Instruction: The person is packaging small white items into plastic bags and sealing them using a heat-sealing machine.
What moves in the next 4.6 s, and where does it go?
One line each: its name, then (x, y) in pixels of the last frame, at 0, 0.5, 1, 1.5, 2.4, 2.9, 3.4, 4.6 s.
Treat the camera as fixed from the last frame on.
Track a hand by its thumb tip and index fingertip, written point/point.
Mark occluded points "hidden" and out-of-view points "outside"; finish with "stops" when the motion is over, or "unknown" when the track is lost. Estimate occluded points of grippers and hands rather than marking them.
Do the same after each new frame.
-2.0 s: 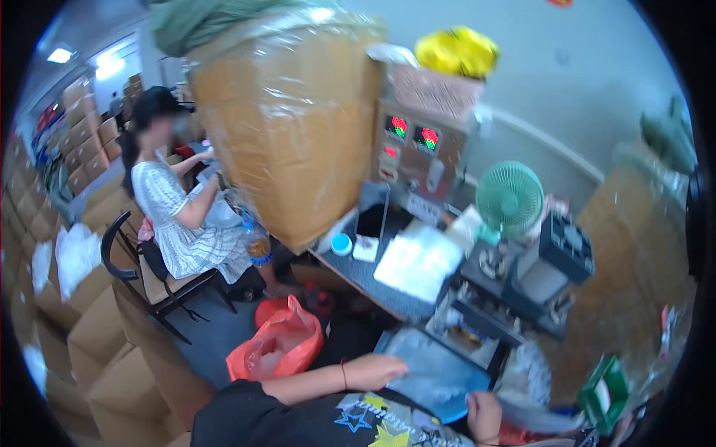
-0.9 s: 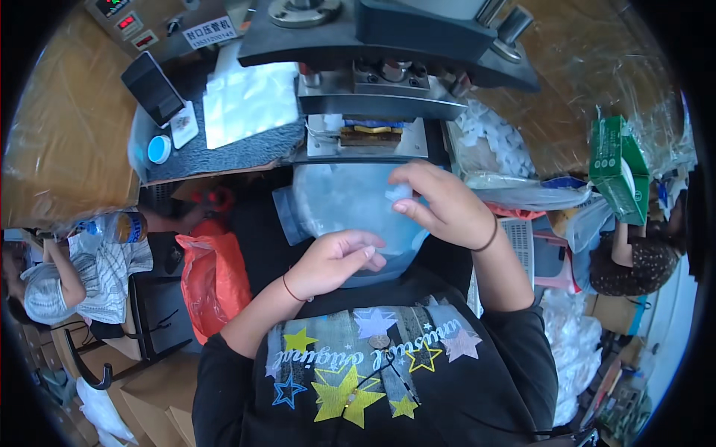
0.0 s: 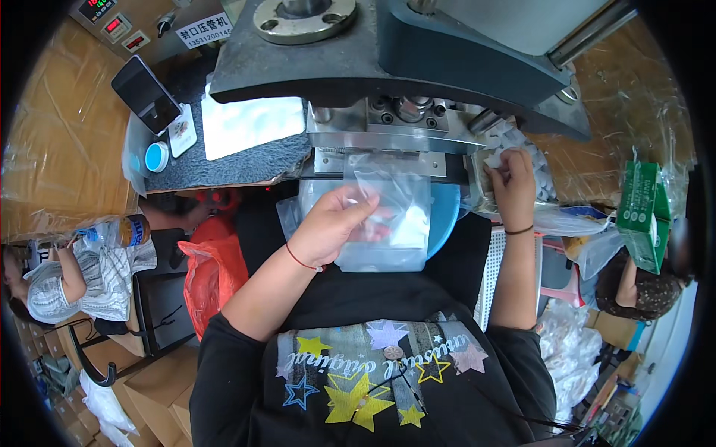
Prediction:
clear plastic pouch: (385, 215) (386, 189) hidden hidden hidden hidden hidden hidden
clear plastic pouch: hidden (296, 169) (397, 237) (390, 205) hidden hidden hidden hidden
clear plastic pouch: hidden hidden hidden hidden (388, 219) (408, 240) (386, 196) hidden
clear plastic pouch: hidden hidden hidden hidden hidden (255, 120) (249, 120) (402, 242)
small white plastic spout: hidden (536, 178) (418, 189) (393, 145) hidden hidden hidden hidden
small white plastic spout: hidden hidden hidden hidden hidden hidden (498, 160) (415, 181)
left hand: (365, 193)/(369, 190) (289, 190)/(287, 174) (387, 241)/(392, 243) (383, 210)/(392, 203) (365, 222)/(368, 219) (400, 250)/(409, 246) (297, 141)/(285, 120) (394, 246)/(404, 240)
right hand: (492, 171)/(500, 157) (524, 181)/(530, 176) (427, 193)/(426, 183) (495, 167)/(495, 151) (423, 198)/(424, 184) (492, 168)/(494, 147) (502, 167)/(500, 154) (494, 172)/(491, 155)

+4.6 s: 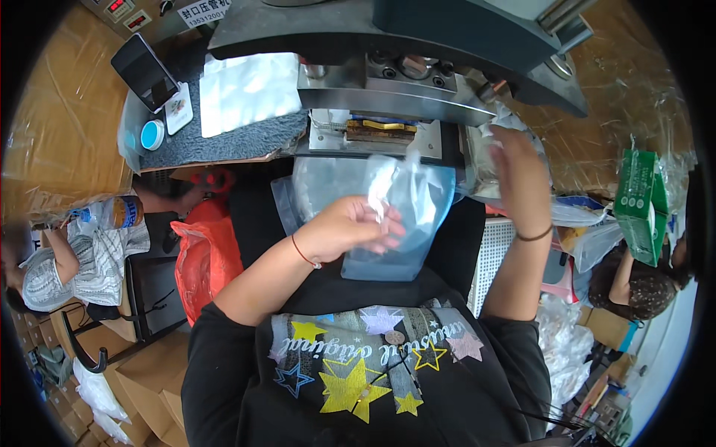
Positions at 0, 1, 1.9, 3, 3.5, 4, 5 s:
clear plastic pouch: (397, 220) (406, 155) hidden hidden hidden hidden hidden
clear plastic pouch: hidden hidden hidden (386, 192) (383, 229) (309, 233) (396, 237)
small white plastic spout: hidden hidden hidden (447, 182) (411, 199) (397, 220) (431, 217)
left hand: (389, 225)/(399, 220) (337, 190)/(337, 190) (370, 174)/(378, 161) (347, 203)/(348, 197) (371, 230)/(372, 230) (285, 240)/(295, 237) (375, 238)/(377, 243)
right hand: (492, 155)/(489, 138) (420, 189)/(416, 180) (490, 154)/(488, 138) (457, 193)/(454, 174) (420, 194)/(416, 191) (408, 217)/(405, 211) (438, 227)/(443, 215)

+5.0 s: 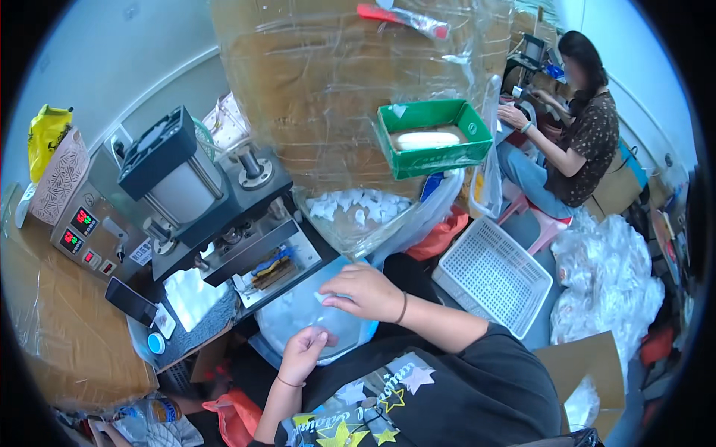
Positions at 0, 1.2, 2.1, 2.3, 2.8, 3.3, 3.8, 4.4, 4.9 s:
clear plastic pouch: (330, 324) (298, 304) hidden hidden hidden hidden hidden hidden hidden
clear plastic pouch: hidden (197, 288) (302, 315) (318, 314) (319, 312) (298, 300) (294, 296) hidden hidden
clear plastic pouch: hidden hidden hidden hidden hidden (199, 293) (232, 308) (319, 316) (297, 304)
small white plastic spout: hidden (363, 208) (301, 280) (318, 286) (323, 279) hidden hidden hidden hidden
small white plastic spout: hidden hidden hidden hidden hidden hidden (343, 250) (310, 285) (276, 271)
left hand: (325, 334)/(332, 337) (244, 295)/(232, 291) (310, 323)/(320, 323) (327, 323)/(338, 323) (329, 324)/(337, 321) (269, 295)/(269, 292) (233, 324)/(239, 320) (313, 320)/(325, 321) (287, 297)/(293, 292)
right hand: (333, 299)/(331, 289) (365, 213)/(363, 201) (305, 279)/(303, 276) (316, 274)/(318, 274) (328, 269)/(321, 264) (375, 220)/(364, 212) (349, 243)/(345, 237) (310, 277)/(303, 275) (381, 221)/(373, 210)

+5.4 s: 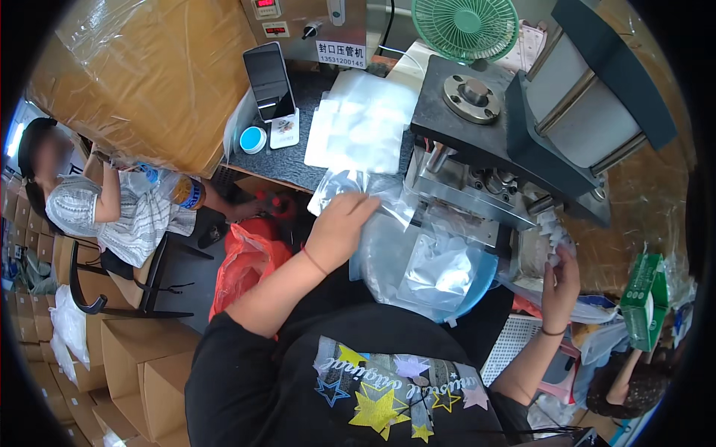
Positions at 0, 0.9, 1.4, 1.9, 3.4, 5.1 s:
clear plastic pouch: (364, 196) (449, 296) (442, 251) (442, 251) hidden hidden
clear plastic pouch: hidden hidden (356, 137) (395, 221) (441, 257) hidden
clear plastic pouch: hidden hidden hidden (360, 139) (367, 194) (440, 269)
small white plastic spout: (554, 257) (471, 256) hidden hidden hidden hidden
left hand: (372, 224)/(373, 200) (435, 298)/(441, 300) (406, 198)/(402, 177) (379, 228)/(383, 226) (368, 212)/(371, 190) (378, 181)/(366, 149)
right hand: (547, 266)/(556, 251) (527, 255)/(530, 242) (541, 256)/(543, 245) (505, 265)/(507, 257) (550, 263)/(558, 257) (547, 254)/(553, 245)

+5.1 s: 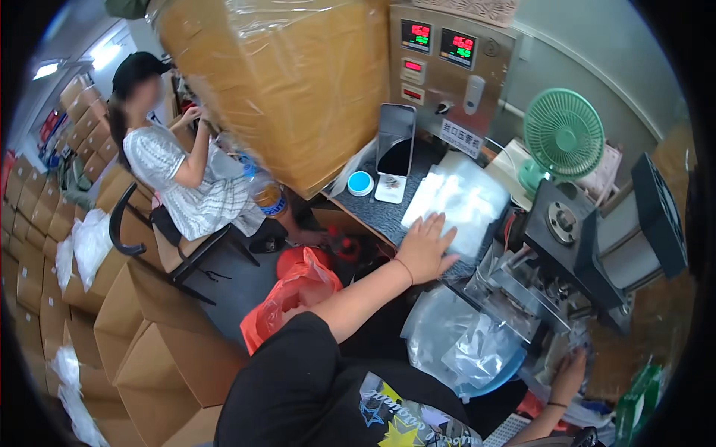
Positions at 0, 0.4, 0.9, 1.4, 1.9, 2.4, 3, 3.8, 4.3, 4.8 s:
clear plastic pouch: (453, 212) (458, 262) (488, 351) (497, 373) (487, 374) (488, 338) (490, 331) hidden hidden hidden
clear plastic pouch: hidden hidden hidden hidden hidden (456, 225) (461, 320) (487, 375) (484, 339) (487, 336)
small white plastic spout: hidden hidden hidden hidden hidden (562, 356) (518, 354) (518, 360) (515, 300) hidden
left hand: (457, 259)/(457, 228) (444, 276)/(456, 265) (473, 344)/(468, 345) (473, 381)/(468, 383) (468, 381)/(470, 388) (481, 313)/(486, 306) (451, 313)/(453, 308) (475, 377)/(472, 386) (482, 339)/(489, 337) (452, 272)/(461, 246)
right hand: (568, 361)/(576, 353) (580, 355)/(588, 348) (535, 357)/(537, 348) (539, 368)/(539, 364) (532, 358)/(533, 350) (561, 361)/(567, 351) (526, 359)/(528, 354) (519, 358)/(523, 353) (567, 358)/(574, 347) (575, 361)/(584, 351)

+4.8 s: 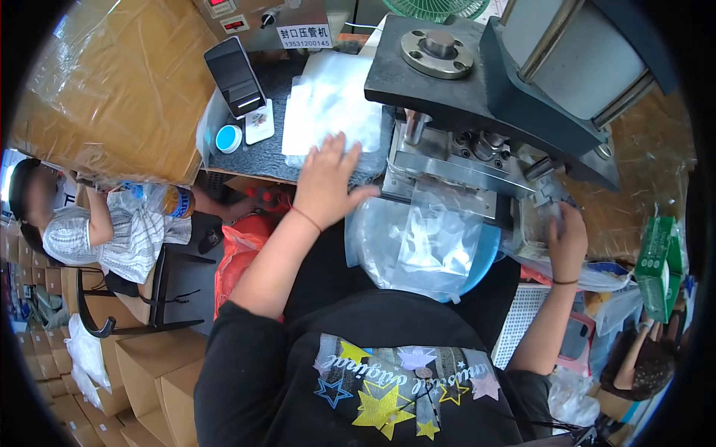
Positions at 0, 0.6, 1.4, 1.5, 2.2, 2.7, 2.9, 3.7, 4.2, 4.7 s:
clear plastic pouch: (332, 132) (442, 244) (445, 258) (442, 249) (440, 227) hidden hidden hidden hidden hidden
clear plastic pouch: hidden hidden (337, 120) (337, 120) (347, 172) (430, 245) (455, 284) (435, 233) (440, 227) hidden
clear plastic pouch: hidden hidden hidden hidden hidden hidden hidden (332, 123) (333, 127) (435, 242)
small white plastic spout: (553, 211) (465, 219) (465, 206) (460, 195) hidden hidden hidden hidden hidden hidden
small white plastic spout: hidden hidden hidden hidden (567, 239) (466, 216) (480, 246) (448, 175) hidden hidden
small white plastic spout: hidden hidden hidden hidden hidden hidden hidden hidden (550, 223) (465, 215)
left hand: (362, 178)/(357, 146) (420, 250)/(420, 252) (435, 255)/(439, 249) (433, 246)/(437, 240) (355, 188)/(358, 175) (427, 259)/(425, 261) (447, 277)/(449, 285) (431, 234)/(440, 226) (352, 169)/(351, 139) (413, 242)/(413, 240)
right hand: (560, 219)/(565, 205) (487, 226)/(488, 217) (550, 227)/(554, 214) (550, 230)/(554, 217) (555, 240)/(569, 232) (472, 218)/(479, 217) (478, 249)/(488, 237) (532, 212)/(534, 197) (544, 221)/(553, 213) (479, 224)/(480, 221)

